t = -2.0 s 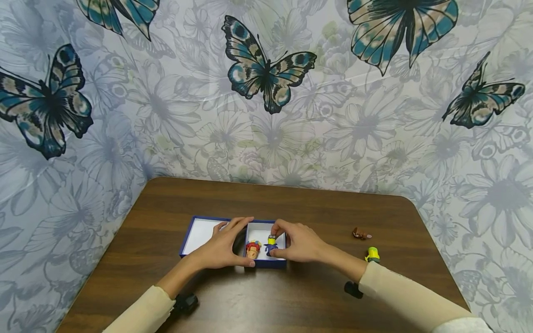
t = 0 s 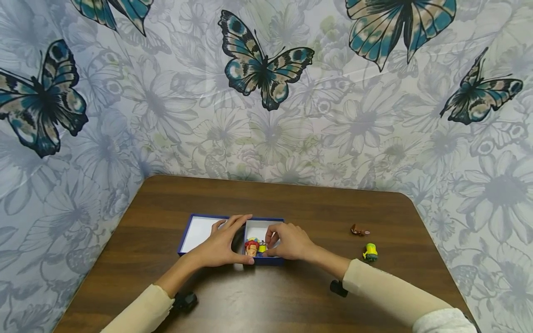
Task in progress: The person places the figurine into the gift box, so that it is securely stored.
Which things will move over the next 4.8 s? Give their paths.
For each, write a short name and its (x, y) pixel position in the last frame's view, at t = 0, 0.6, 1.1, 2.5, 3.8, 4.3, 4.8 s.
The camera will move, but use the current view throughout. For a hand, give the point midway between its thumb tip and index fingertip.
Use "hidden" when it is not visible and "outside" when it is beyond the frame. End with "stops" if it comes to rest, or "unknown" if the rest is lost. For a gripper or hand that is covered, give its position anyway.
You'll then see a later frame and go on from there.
right hand: (260, 249) (263, 241) (284, 229) (354, 243) (359, 249) (364, 242) (362, 241)

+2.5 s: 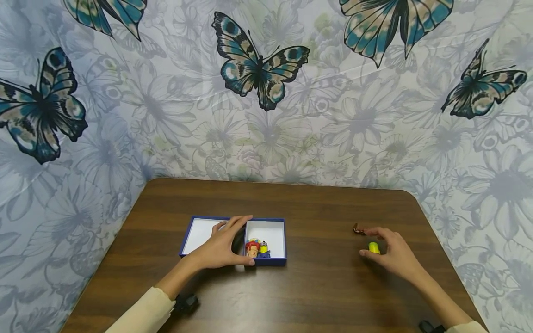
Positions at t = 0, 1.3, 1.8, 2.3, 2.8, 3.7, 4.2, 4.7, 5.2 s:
yellow minion figurine in green-grey overalls: (374, 250) (372, 247) (375, 242) (374, 241) (351, 251) (351, 251) (348, 243) stops
left hand: (248, 237) (247, 238) (248, 237) (248, 237) (248, 237) (249, 235) (248, 225) (245, 235) (246, 237)
right hand: (356, 243) (361, 248) (366, 241) (364, 240) (358, 246) (342, 253) (339, 245) (338, 244) (340, 241)

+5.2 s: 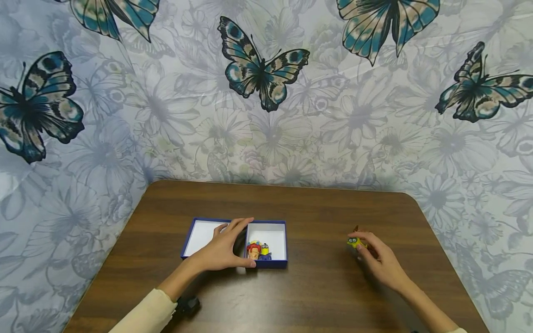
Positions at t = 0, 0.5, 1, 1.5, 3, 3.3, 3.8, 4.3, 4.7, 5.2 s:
yellow minion figurine in green-grey overalls: (356, 244) (355, 241) (354, 244) (355, 241) (346, 243) (344, 242) (335, 243) (330, 239) (323, 240) (315, 234)
right hand: (346, 241) (345, 240) (345, 243) (347, 241) (338, 243) (335, 242) (327, 243) (321, 240) (315, 241) (306, 235)

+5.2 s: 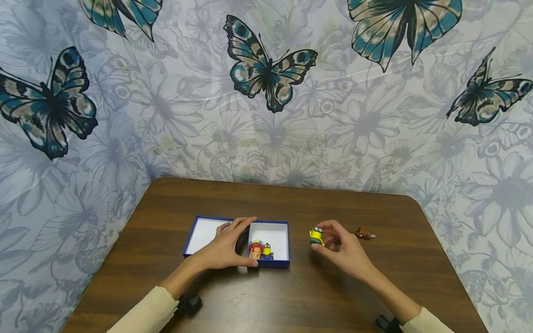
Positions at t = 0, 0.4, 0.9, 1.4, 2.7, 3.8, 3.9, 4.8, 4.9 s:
yellow minion figurine in green-grey overalls: (316, 237) (307, 236) (297, 237) (288, 239) (279, 242) (277, 252) stops
right hand: (308, 237) (299, 237) (289, 238) (280, 239) (271, 244) (271, 253) (271, 253) (282, 237) (287, 236)

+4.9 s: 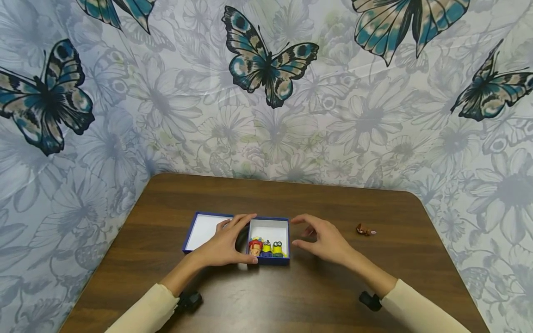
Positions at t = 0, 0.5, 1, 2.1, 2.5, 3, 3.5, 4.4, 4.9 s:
small brown and pink figurine: (365, 231) (365, 231) (365, 231) (365, 231) (366, 231) (368, 228) (367, 224) (370, 215) (366, 218)
right hand: (286, 232) (314, 232) (344, 228) (357, 231) (358, 231) (359, 226) (358, 224) (362, 211) (358, 213)

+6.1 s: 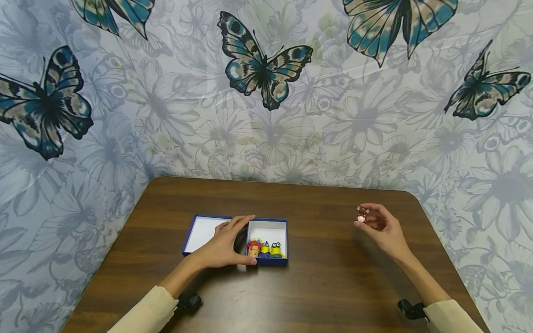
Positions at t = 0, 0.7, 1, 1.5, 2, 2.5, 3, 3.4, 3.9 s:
small brown and pink figurine: (361, 215) (362, 217) (359, 216) (358, 216) (352, 218) (350, 217) (348, 216) (345, 217) (340, 218)
right hand: (352, 216) (351, 217) (349, 217) (348, 217) (343, 219) (343, 218) (341, 217) (338, 219) (333, 219)

